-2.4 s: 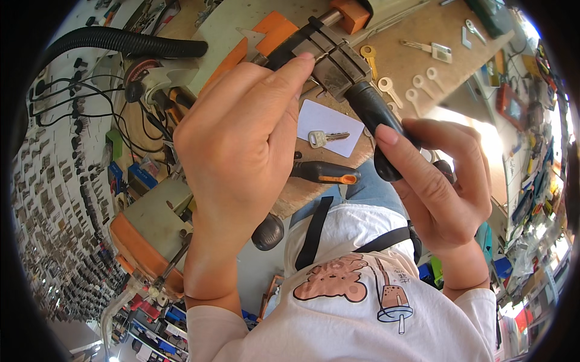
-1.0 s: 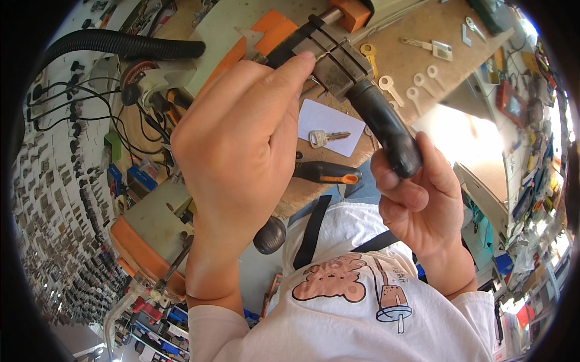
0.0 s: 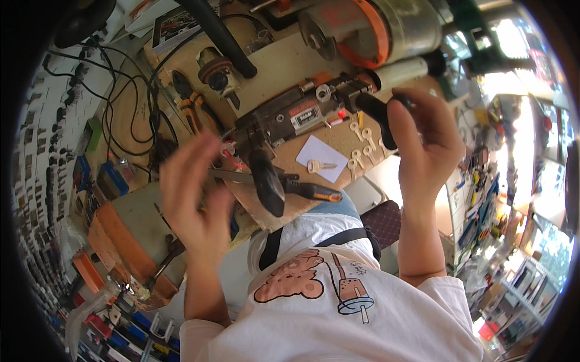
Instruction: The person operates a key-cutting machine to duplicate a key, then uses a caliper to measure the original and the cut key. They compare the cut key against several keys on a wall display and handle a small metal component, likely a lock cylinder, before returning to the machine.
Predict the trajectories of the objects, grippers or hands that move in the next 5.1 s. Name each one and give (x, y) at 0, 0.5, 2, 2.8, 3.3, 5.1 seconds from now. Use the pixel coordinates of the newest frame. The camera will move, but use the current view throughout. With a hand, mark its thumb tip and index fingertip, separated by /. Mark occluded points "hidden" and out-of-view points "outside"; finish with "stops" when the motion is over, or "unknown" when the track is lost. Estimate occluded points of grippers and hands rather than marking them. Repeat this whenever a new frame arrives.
silver round-headed key blank: (325, 92) (318, 110) (385, 97) (323, 74) (324, 73) (323, 81)
keys on a red cord: (228, 148) (215, 163) (264, 168) hidden hidden (224, 130)
dark metal key machine carriage with label: (295, 113) (293, 140) (355, 134) hidden hidden (299, 106)
black clamp wing handle: (390, 118) (394, 130) (470, 97) (419, 85) (427, 95) (432, 134)
black clamp wing handle: (267, 186) (238, 191) (352, 206) (229, 166) stops
metal lever with black knob: (435, 63) (438, 69) hidden hidden hidden (441, 75)
left hand: (242, 171)/(212, 134) (258, 226)/(210, 186) (183, 194)/(153, 155) (326, 76)/(319, 90) (326, 78)/(318, 93) (176, 65)/(169, 85)
right hand: (390, 105)/(399, 95) (454, 55)/(442, 50) (458, 63)/(454, 60) (368, 73)/(387, 36) (383, 81)/(386, 35) (454, 54)/(443, 52)

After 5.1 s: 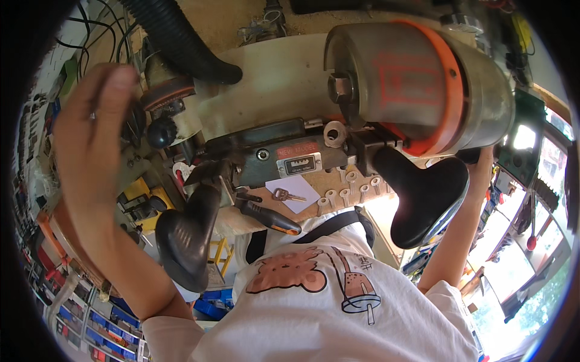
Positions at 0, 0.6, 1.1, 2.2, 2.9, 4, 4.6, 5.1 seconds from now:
silver round-headed key blank: (336, 134) (336, 134) (336, 134) (336, 134) (338, 133) (328, 143) (326, 144) (341, 140)
black clamp wing handle: (424, 197) (424, 197) (424, 197) (424, 197) (410, 174) (409, 226) (409, 231) (429, 207)
black clamp wing handle: (188, 240) (188, 240) (188, 240) (188, 240) (182, 229) (176, 252) (172, 253) (198, 248)
left hand: (120, 69)/(121, 82) (169, 79)/(157, 107) (194, 125)/(143, 148) (131, 136)/(125, 138) (215, 329)/(166, 166) (228, 323)/(130, 206) (204, 334)/(127, 204) (230, 308)/(152, 217)
right hand: (494, 140)/(483, 124) (484, 139)/(475, 127) (484, 140)/(474, 128) (427, 192)/(430, 171) (317, 200)/(312, 170) (494, 153)/(479, 128) (490, 149)/(474, 133) (487, 158)/(479, 132)

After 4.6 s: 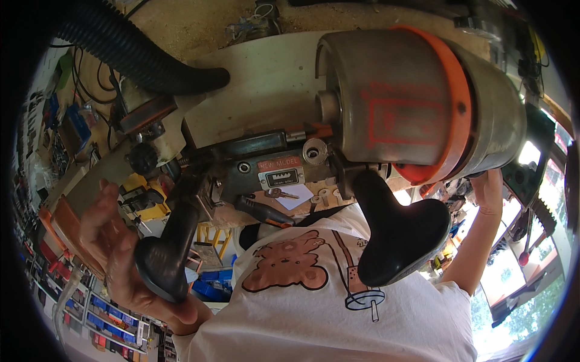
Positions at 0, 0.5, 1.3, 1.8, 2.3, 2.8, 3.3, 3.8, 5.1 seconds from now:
silver round-headed key blank: (315, 151) (331, 147) (324, 154) (324, 154) (324, 154) (324, 154) (324, 154) (322, 146) (313, 151)
black clamp wing handle: (401, 233) (423, 211) (409, 210) (409, 210) (409, 210) (409, 210) (409, 210) (401, 215) (398, 232)
black clamp wing handle: (166, 260) (189, 254) (210, 249) (210, 249) (210, 249) (210, 249) (210, 249) (181, 259) (168, 256)
round black adjustment knob: (142, 158) (142, 158) (142, 158) (142, 158) (153, 149) stops
left hand: (194, 332)/(122, 224) (218, 308)/(145, 237) (145, 87)/(126, 85) (151, 108)/(125, 107) (164, 165)/(140, 143) (154, 102)/(136, 73) (157, 99)/(134, 79) (227, 332)/(174, 235) (215, 344)/(164, 254)
right hand: (493, 159)/(477, 139) (489, 167)/(483, 138) (489, 153)/(483, 134) (490, 155)/(483, 134) (484, 155)/(478, 134) (486, 154)/(482, 132) (484, 155)/(478, 133) (489, 147)/(480, 131) (485, 143)/(476, 131)

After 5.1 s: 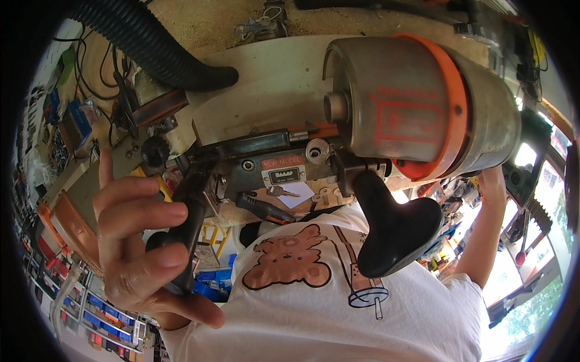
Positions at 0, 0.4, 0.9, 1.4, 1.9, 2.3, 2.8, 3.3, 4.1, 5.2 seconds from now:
silver round-headed key blank: (318, 150) (315, 151) (314, 152) (313, 154) (309, 152) (307, 153) (307, 154) (302, 180) (310, 217) (321, 216)
keys on a red cord: hidden hidden hidden hidden hidden hidden hidden (172, 179) (171, 158) (174, 164)
dark metal key machine carriage with label: (276, 168) (273, 169) (272, 169) (271, 171) (268, 171) (266, 171) (266, 173) (263, 177) (269, 194) (277, 190)
black clamp wing handle: (397, 231) (394, 235) (395, 236) (394, 238) (391, 238) (391, 239) (396, 242) (367, 246) (374, 235) (375, 242)
black clamp wing handle: (174, 252) (172, 252) (171, 252) (170, 253) (166, 250) (165, 249) (162, 248) (193, 259) (197, 264) (212, 267)
left hand: (221, 340)/(178, 246) (226, 322)/(178, 255) (214, 326)/(174, 254) (209, 329)/(171, 258) (209, 321)/(164, 253) (207, 321)/(163, 253) (193, 333)/(155, 240) (234, 292)/(212, 282) (231, 308)/(172, 263) (244, 303)/(199, 274)
right hand: (483, 146)/(474, 134) (483, 164)/(474, 138) (485, 166)/(478, 140) (485, 150)/(474, 142) (484, 148)/(476, 136) (486, 155)/(476, 139) (483, 142)/(475, 134) (361, 205)/(368, 196) (486, 175)/(489, 151) (305, 162)/(319, 155)

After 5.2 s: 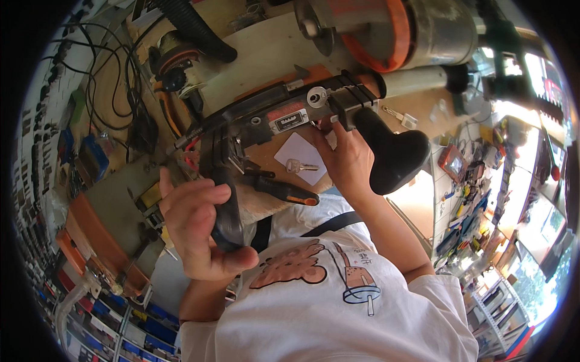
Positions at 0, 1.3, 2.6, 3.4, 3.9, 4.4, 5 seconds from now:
silver round-headed key blank: (318, 96) (306, 114) hidden hidden hidden hidden hidden
keys on a red cord: (190, 157) (218, 182) (244, 258) (346, 286) (376, 307) (319, 299) (200, 268)
dark metal key machine carriage with label: (282, 117) (268, 140) (268, 140) (268, 140) (268, 140) hidden hidden
black clamp wing handle: (397, 157) (373, 146) (373, 146) (373, 146) hidden hidden hidden
black clamp wing handle: (227, 217) (266, 225) stops
left hand: (268, 264)/(206, 202) (215, 180)/(204, 176) (223, 264)/(239, 243) (335, 287)/(344, 273) (369, 310)/(372, 299) (315, 306)/(316, 292) (200, 270)/(201, 276)
right hand: (314, 134)/(325, 124) (314, 250)/(331, 222) (260, 267)/(265, 245) (360, 294)/(359, 282) (384, 312)/(384, 303) (324, 307)/(322, 298) (225, 236)/(226, 226)

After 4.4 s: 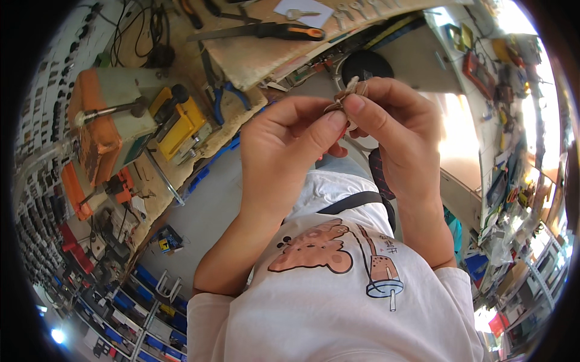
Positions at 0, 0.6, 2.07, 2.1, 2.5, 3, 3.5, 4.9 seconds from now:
keys on a red cord: (345, 100) (187, 147) (115, 230) (114, 231) (115, 241) (154, 245) (203, 258) (217, 261)
steel caliper: (163, 176) (163, 176) (132, 157) (133, 159) (153, 183) (205, 226) (235, 217) (246, 226)
left hand: (342, 120)/(341, 107) (186, 150)/(186, 162) (116, 232)/(120, 239) (115, 234)/(119, 240) (116, 244)/(118, 249) (153, 250)/(154, 249) (197, 261)/(200, 262) (213, 263)/(214, 262)
right hand: (356, 103)/(350, 97) (225, 110)/(229, 101) (166, 169)/(173, 162) (169, 173)/(176, 165) (199, 219)/(205, 209) (221, 245)/(240, 238) (254, 241)/(276, 230) (263, 251)/(293, 251)

